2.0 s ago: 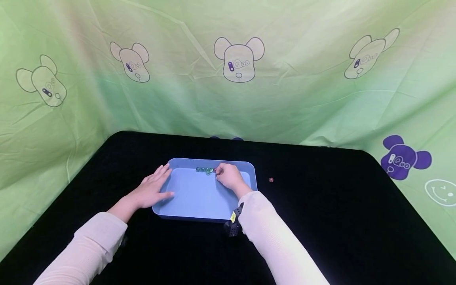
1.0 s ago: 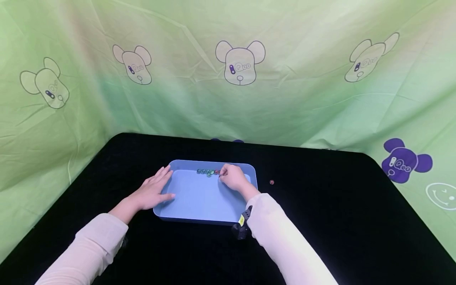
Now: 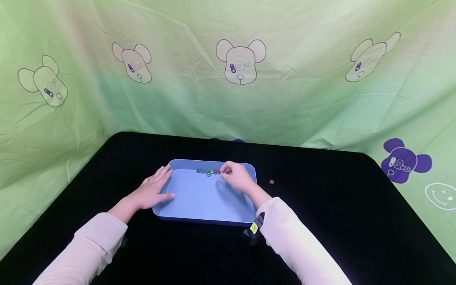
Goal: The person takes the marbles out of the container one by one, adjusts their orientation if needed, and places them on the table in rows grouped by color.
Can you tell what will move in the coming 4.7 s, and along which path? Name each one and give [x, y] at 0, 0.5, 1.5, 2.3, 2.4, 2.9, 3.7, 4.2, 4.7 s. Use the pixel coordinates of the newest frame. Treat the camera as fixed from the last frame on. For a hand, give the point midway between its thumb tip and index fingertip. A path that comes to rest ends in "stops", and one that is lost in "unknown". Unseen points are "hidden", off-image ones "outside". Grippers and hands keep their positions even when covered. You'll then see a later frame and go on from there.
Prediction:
dark amber glass marble: [222, 173] [225, 174] [235, 176] [246, 177] [248, 177] [258, 180] [271, 182] [280, 184] [282, 183]
right hand: [233, 173] [237, 175] [246, 177] [258, 178] [259, 178] [270, 180] [284, 184] [292, 185] [294, 183]

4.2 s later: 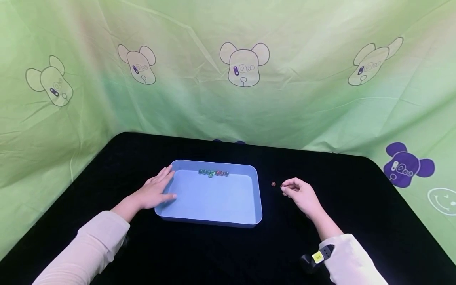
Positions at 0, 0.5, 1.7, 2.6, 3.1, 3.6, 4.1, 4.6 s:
right hand: [294, 187] [296, 185] [299, 184] [299, 186] [303, 185] [304, 189] [298, 189] [290, 190]

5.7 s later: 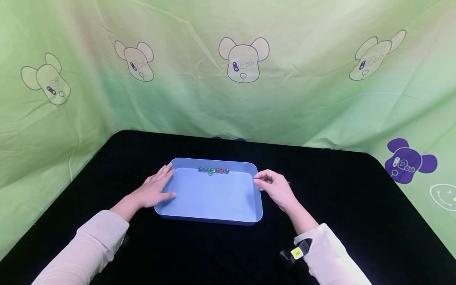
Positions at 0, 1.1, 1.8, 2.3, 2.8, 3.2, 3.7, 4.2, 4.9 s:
right hand: [266, 179] [249, 173] [244, 171] [240, 170] stops

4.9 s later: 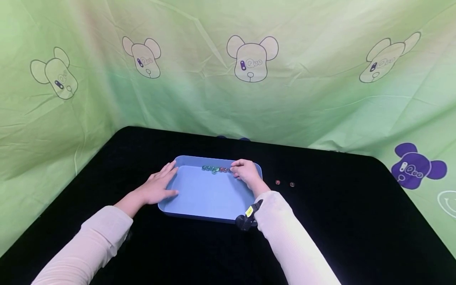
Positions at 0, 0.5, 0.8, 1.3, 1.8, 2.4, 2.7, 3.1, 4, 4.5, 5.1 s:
dark glass marble: [230, 171] [230, 171] [230, 170] [230, 171] [231, 172] [231, 172] [233, 172] [233, 170] [239, 172] [244, 174] [248, 176]
right hand: [243, 168] [242, 169] [243, 170] [243, 172] [243, 173] [244, 173] [246, 172] [245, 171] [251, 173] [255, 175] [260, 176]

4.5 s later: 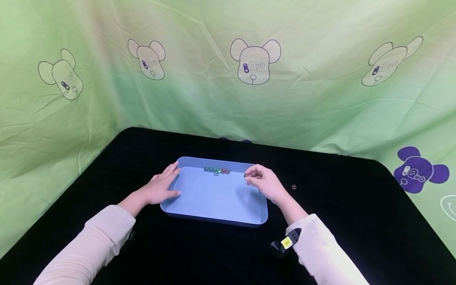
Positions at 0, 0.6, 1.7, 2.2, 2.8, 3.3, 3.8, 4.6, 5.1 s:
dark glass marble: [246, 175] [250, 177] [267, 183] [276, 185] [290, 188] [301, 189] [308, 191] [310, 189] [310, 188]
right hand: [257, 177] [262, 178] [279, 184] [289, 185] [303, 187] [313, 189] [319, 191] [322, 188] [322, 186]

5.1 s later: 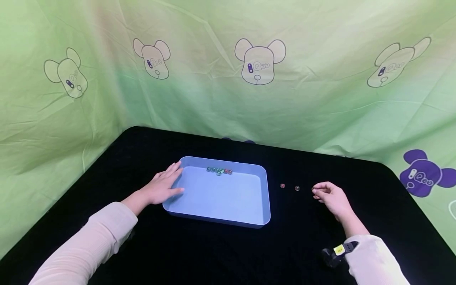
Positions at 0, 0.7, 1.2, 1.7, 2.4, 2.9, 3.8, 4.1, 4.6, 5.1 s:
right hand: [326, 188] [324, 188] [324, 190] [325, 190] [328, 194] [319, 196] [304, 194] [298, 192] [289, 187] [274, 179]

